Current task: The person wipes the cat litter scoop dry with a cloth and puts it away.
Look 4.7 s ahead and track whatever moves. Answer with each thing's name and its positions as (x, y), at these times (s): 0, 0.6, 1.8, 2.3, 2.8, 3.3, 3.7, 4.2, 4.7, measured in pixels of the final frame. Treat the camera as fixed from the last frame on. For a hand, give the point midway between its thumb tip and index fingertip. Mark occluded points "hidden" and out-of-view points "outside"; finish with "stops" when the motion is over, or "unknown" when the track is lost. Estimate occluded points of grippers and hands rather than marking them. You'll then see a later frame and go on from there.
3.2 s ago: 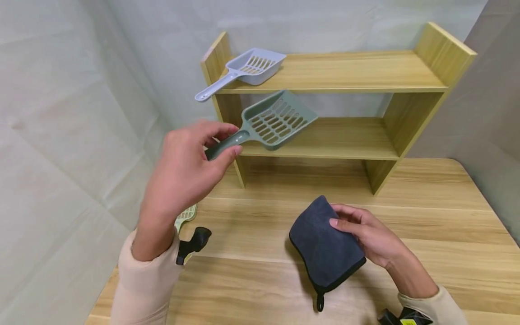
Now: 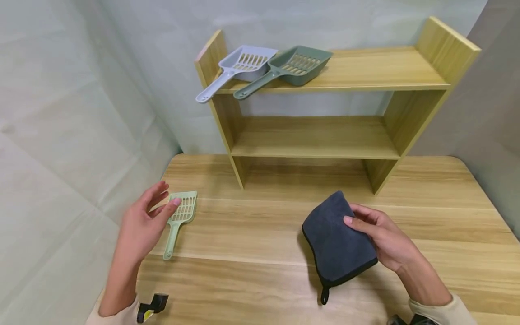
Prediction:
light green litter scoop: (181, 215) (181, 215) (185, 213) (206, 204) (242, 205) (274, 208) (294, 217) (297, 218) (301, 223)
folded dark grey cloth: (338, 240) (338, 241) (338, 243) (337, 244) (337, 247) (334, 252) (333, 244) (339, 236) (335, 238)
left hand: (162, 190) (159, 223) (163, 232) (181, 221) (215, 215) (248, 216) (271, 220) (274, 221) (280, 226)
right hand: (333, 216) (331, 218) (330, 218) (329, 219) (327, 221) (322, 226) (321, 216) (328, 201) (314, 208)

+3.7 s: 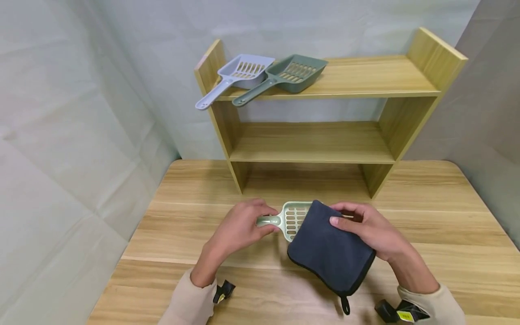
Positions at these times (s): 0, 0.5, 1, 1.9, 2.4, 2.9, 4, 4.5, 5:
folded dark grey cloth: (331, 247) (336, 239) (333, 241) (331, 235) (331, 239) (330, 242) (329, 239) (324, 242) (327, 238)
left hand: (270, 224) (272, 225) (278, 230) (275, 226) (278, 229) (285, 232) (276, 227) (280, 230) (268, 222)
right hand: (319, 219) (326, 205) (312, 212) (319, 206) (310, 213) (306, 216) (309, 213) (303, 217) (314, 211)

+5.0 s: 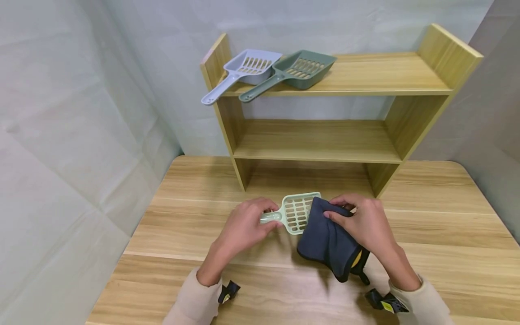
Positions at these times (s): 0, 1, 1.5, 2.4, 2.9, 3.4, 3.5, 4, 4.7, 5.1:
light green litter scoop: (293, 214) (294, 212) (291, 208) (275, 192) (290, 205) (296, 208) (296, 207) (294, 205) (292, 206) (296, 208)
folded dark grey cloth: (331, 237) (318, 241) (326, 232) (339, 214) (338, 221) (329, 231) (324, 233) (327, 232) (337, 229) (322, 238)
left hand: (272, 221) (277, 222) (267, 215) (249, 203) (261, 212) (270, 216) (271, 216) (267, 212) (264, 212) (268, 214)
right hand: (319, 210) (303, 213) (315, 204) (334, 194) (327, 197) (317, 200) (315, 201) (317, 200) (323, 198) (313, 202)

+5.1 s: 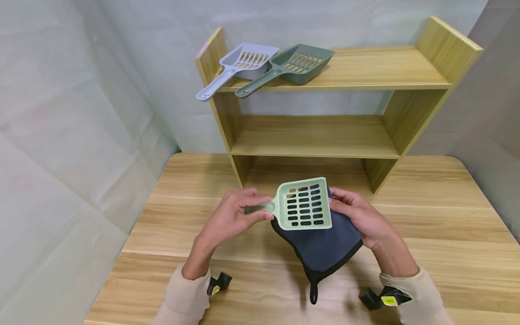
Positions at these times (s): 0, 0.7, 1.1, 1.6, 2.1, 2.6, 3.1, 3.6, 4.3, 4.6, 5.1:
light green litter scoop: (294, 205) (283, 198) (288, 196) (285, 194) (282, 192) (280, 191) (285, 201) (282, 203) (294, 225) (301, 235) (291, 228)
folded dark grey cloth: (320, 235) (331, 223) (315, 229) (306, 227) (308, 226) (314, 221) (325, 218) (333, 215) (331, 210) (320, 209) (329, 216)
left hand: (266, 211) (255, 205) (258, 203) (256, 201) (253, 200) (251, 199) (255, 207) (253, 208) (266, 224) (272, 232) (263, 226)
right hand: (311, 199) (323, 198) (311, 203) (307, 204) (308, 203) (314, 200) (321, 195) (323, 193) (319, 196) (314, 202) (318, 201)

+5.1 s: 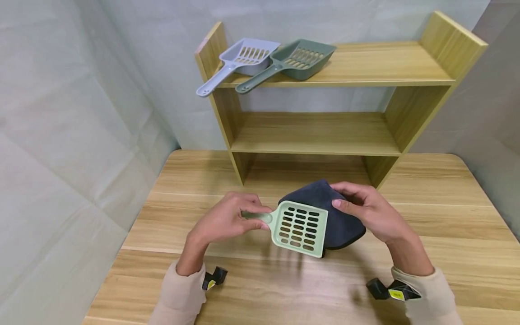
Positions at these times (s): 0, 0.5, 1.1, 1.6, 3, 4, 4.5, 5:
light green litter scoop: (292, 226) (299, 231) (280, 200) (277, 180) (283, 180) (286, 177) (280, 178) (279, 175)
folded dark grey cloth: (329, 214) (320, 206) (324, 217) (312, 217) (302, 219) (301, 224) (319, 210) (323, 215)
left hand: (263, 224) (269, 228) (251, 204) (249, 191) (255, 192) (259, 191) (251, 189) (248, 191)
right hand: (319, 198) (312, 200) (317, 198) (316, 201) (310, 198) (305, 200) (325, 189) (328, 196)

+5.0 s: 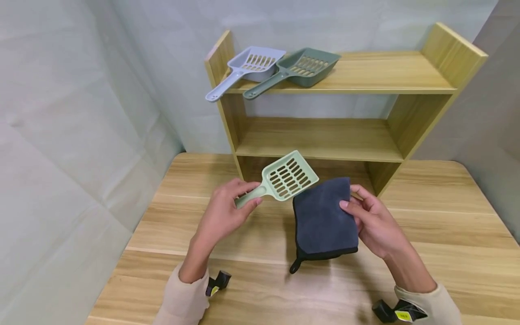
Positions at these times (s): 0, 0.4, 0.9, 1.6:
light green litter scoop: (283, 179) (292, 172) (314, 148) (344, 103)
folded dark grey cloth: (326, 218) (333, 231) (339, 241) (347, 249)
left hand: (252, 194) (258, 189) (276, 167) (304, 125)
right hand: (331, 200) (338, 209) (345, 221) (361, 231)

